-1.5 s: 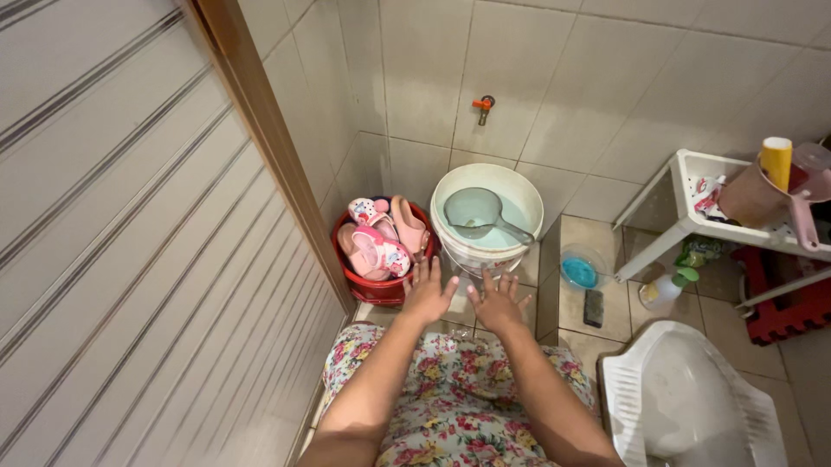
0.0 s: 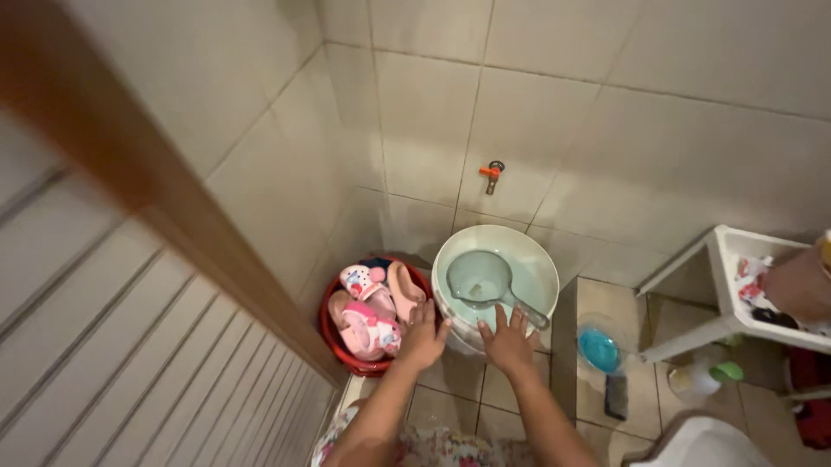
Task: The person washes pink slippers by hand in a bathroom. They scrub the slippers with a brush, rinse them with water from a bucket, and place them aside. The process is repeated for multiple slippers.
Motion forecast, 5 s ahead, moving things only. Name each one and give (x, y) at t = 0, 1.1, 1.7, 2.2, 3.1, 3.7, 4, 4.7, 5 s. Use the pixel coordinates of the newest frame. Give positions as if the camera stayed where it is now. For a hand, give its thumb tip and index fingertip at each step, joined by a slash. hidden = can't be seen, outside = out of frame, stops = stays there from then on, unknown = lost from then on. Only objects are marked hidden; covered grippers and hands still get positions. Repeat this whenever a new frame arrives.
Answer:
translucent gray water dipper: (482, 279) (484, 268) (494, 277) (436, 233) (488, 308) (474, 222) (510, 231) (654, 310) (650, 317)
plain peach-pink slipper: (405, 291) (405, 291) (405, 291) (415, 293) (405, 283) (440, 261) (474, 252) (495, 274) (490, 280)
left hand: (450, 321)/(429, 298) (466, 287)/(454, 267) (409, 297)/(390, 269) (418, 300)/(411, 275) (400, 278)/(385, 269) (446, 269)/(430, 260) (474, 257)/(463, 246) (455, 274)/(467, 279) (470, 303)/(469, 292)
right hand: (481, 323)/(500, 305) (508, 300)/(508, 287) (499, 315)/(508, 314) (428, 275)/(434, 274) (509, 331)/(508, 328) (461, 270)/(468, 269) (506, 279)/(514, 269) (618, 301)/(609, 294) (608, 297)/(599, 294)

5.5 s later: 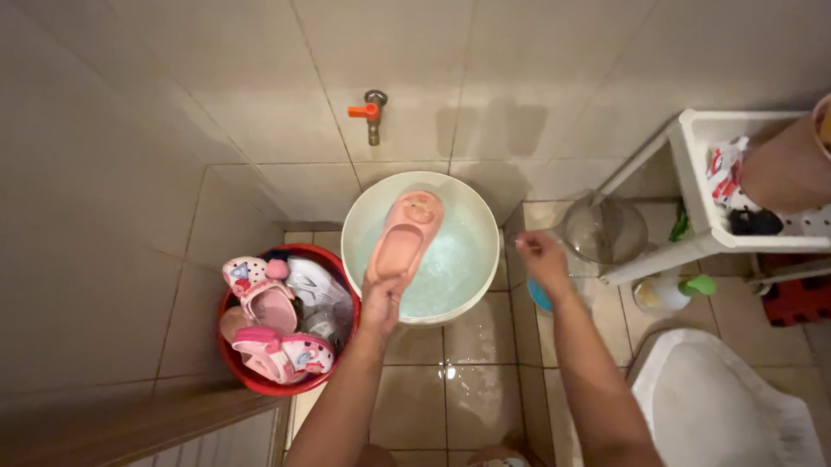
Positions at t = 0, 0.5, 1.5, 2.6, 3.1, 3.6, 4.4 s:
plain peach-pink slipper: (405, 240) (438, 254) (469, 264) (410, 301) (366, 295) (363, 287) (307, 297)
dark scrub brush: (579, 331) (579, 331) (562, 275) (482, 333) (369, 361) (369, 300) (297, 337)
left hand: (398, 278)/(386, 252) (409, 271)/(419, 262) (463, 298)/(446, 271) (415, 330)/(393, 299) (339, 310)/(361, 295) (345, 299)/(358, 285) (278, 314)/(295, 300)
right hand: (522, 246)/(524, 243) (545, 313)/(543, 312) (557, 277)/(570, 265) (506, 324)/(494, 304) (366, 371)/(376, 343) (354, 303)/(367, 291) (282, 340)/(299, 319)

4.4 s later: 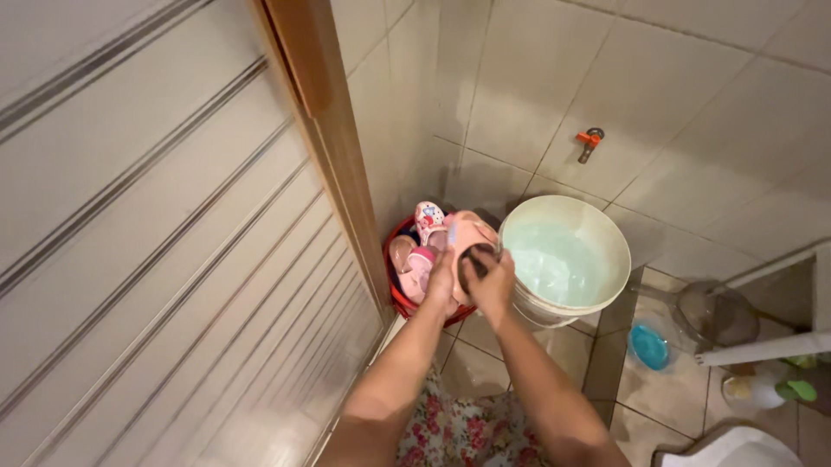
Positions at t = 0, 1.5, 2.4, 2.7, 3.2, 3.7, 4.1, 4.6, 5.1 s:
plain peach-pink slipper: (470, 246) (494, 250) (484, 251) (482, 247) (490, 259) (492, 257) (485, 258) (472, 247) (493, 255)
dark scrub brush: (478, 262) (519, 273) (498, 258) (489, 267) (513, 244) (517, 261) (511, 265) (491, 289) (522, 262)
left hand: (448, 248)/(455, 246) (499, 253)/(501, 271) (477, 248)/(496, 249) (472, 247)/(494, 248) (489, 250)/(502, 256) (484, 249)/(504, 252) (477, 251)/(499, 256) (462, 241)/(485, 241) (488, 255)/(501, 260)
right hand: (463, 261)/(478, 253) (515, 275)/(523, 266) (490, 253)/(502, 239) (480, 267)/(491, 248) (509, 240)/(521, 229) (507, 257)/(523, 243) (502, 261)/(513, 245) (482, 292)/(493, 271) (514, 256)/(533, 257)

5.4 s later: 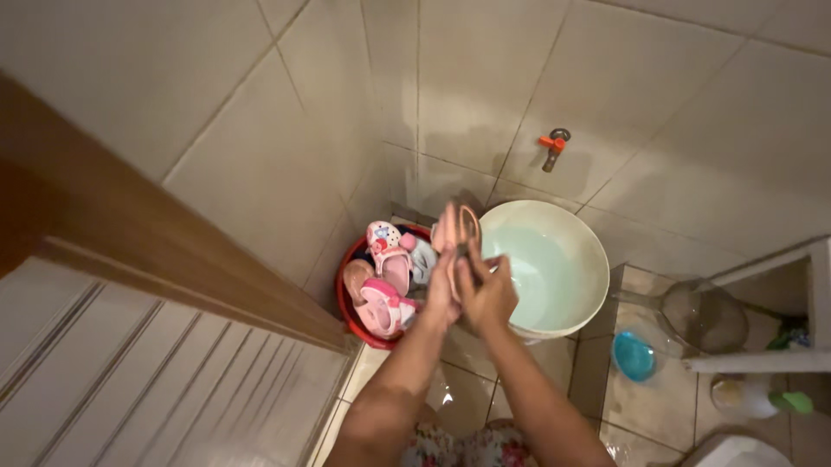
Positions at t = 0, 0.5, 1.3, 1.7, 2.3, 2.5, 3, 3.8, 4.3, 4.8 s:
plain peach-pink slipper: (457, 244) (466, 252) (468, 258) (463, 245) (473, 279) (477, 274) (472, 283) (468, 288) (470, 298) (450, 309)
dark scrub brush: (470, 263) (493, 254) (505, 265) (476, 292) (511, 277) (460, 308) (521, 282) (509, 289) (525, 291) (475, 304)
left hand: (447, 249)/(472, 248) (454, 249)/(474, 245) (455, 253)/(465, 263) (457, 262)/(461, 263) (456, 281)/(462, 279) (455, 279)/(461, 277) (450, 284)/(455, 281) (453, 286)/(456, 288) (453, 302)/(450, 298) (436, 300)/(427, 298)
right hand: (462, 268)/(475, 248) (484, 250)/(497, 236) (502, 264)/(502, 259) (472, 297)/(498, 273) (504, 279)/(521, 255) (462, 332)/(469, 297) (511, 283)/(530, 260) (498, 291)/(515, 268) (519, 293)/(533, 280) (469, 304)/(472, 286)

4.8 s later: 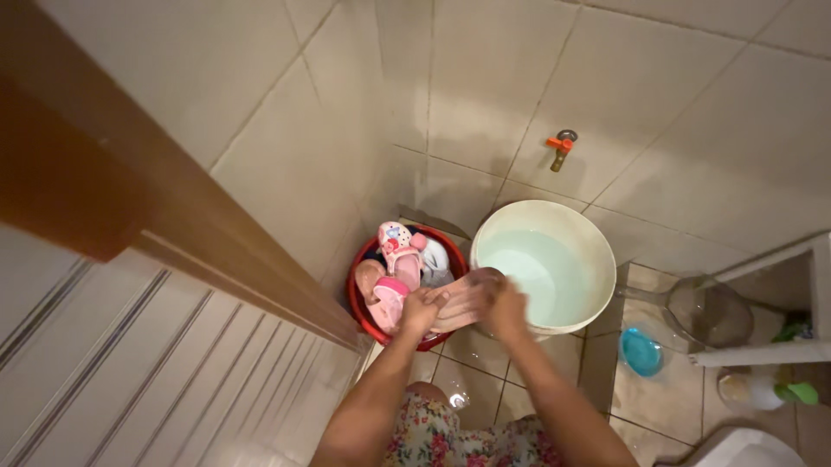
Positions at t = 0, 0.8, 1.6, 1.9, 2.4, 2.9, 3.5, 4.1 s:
plain peach-pink slipper: (461, 301) (463, 297) (464, 298) (462, 299) (486, 273) (473, 298) (483, 289) (492, 278)
dark scrub brush: (486, 296) (482, 285) (487, 288) (478, 278) (552, 296) (527, 298) (500, 299) (508, 304)
left hand: (448, 293)/(438, 291) (455, 288)/(442, 289) (456, 291)/(442, 283) (459, 291)/(450, 285) (462, 301)/(462, 284) (456, 305)/(425, 276) (486, 283)/(464, 265) (494, 289)/(478, 269)
right hand: (480, 296)/(483, 278) (473, 296)/(476, 274) (478, 291)/(482, 270) (475, 287)/(478, 267) (564, 285)/(560, 276) (521, 303)/(537, 285) (494, 303)/(507, 282) (503, 307)/(517, 287)

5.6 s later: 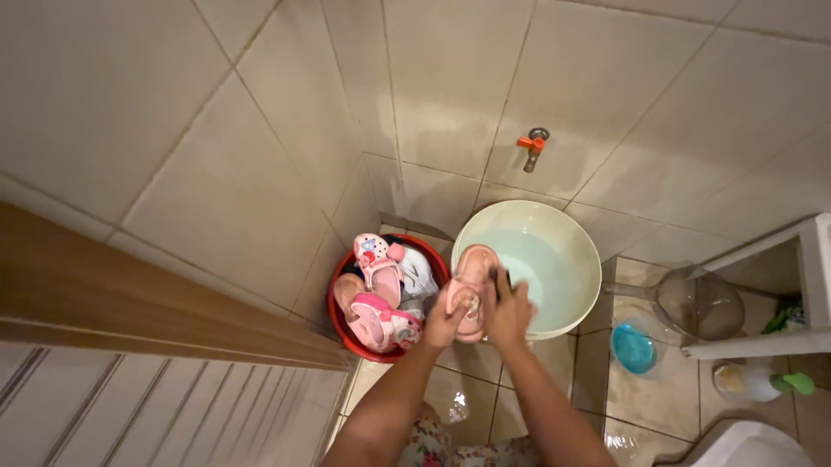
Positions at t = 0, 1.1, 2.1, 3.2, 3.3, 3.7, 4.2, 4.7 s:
plain peach-pink slipper: (471, 291) (487, 292) (471, 290) (475, 305) (473, 303) (477, 294) (482, 308) (487, 336)
dark scrub brush: (497, 282) (514, 299) (491, 293) (510, 257) (518, 259) (519, 312) (511, 329) (525, 296)
left hand: (466, 304)/(457, 280) (495, 325)/(479, 297) (474, 299)/(465, 281) (484, 316)/(465, 283) (486, 322)/(463, 283) (471, 323)/(461, 271) (486, 326)/(467, 283) (475, 360)/(484, 307)
right hand: (486, 288)/(499, 269) (517, 293)/(523, 275) (482, 296)/(490, 278) (512, 242)/(511, 235) (525, 246)/(517, 241) (519, 309)/(527, 281) (501, 328)/(510, 303) (517, 295)/(531, 281)

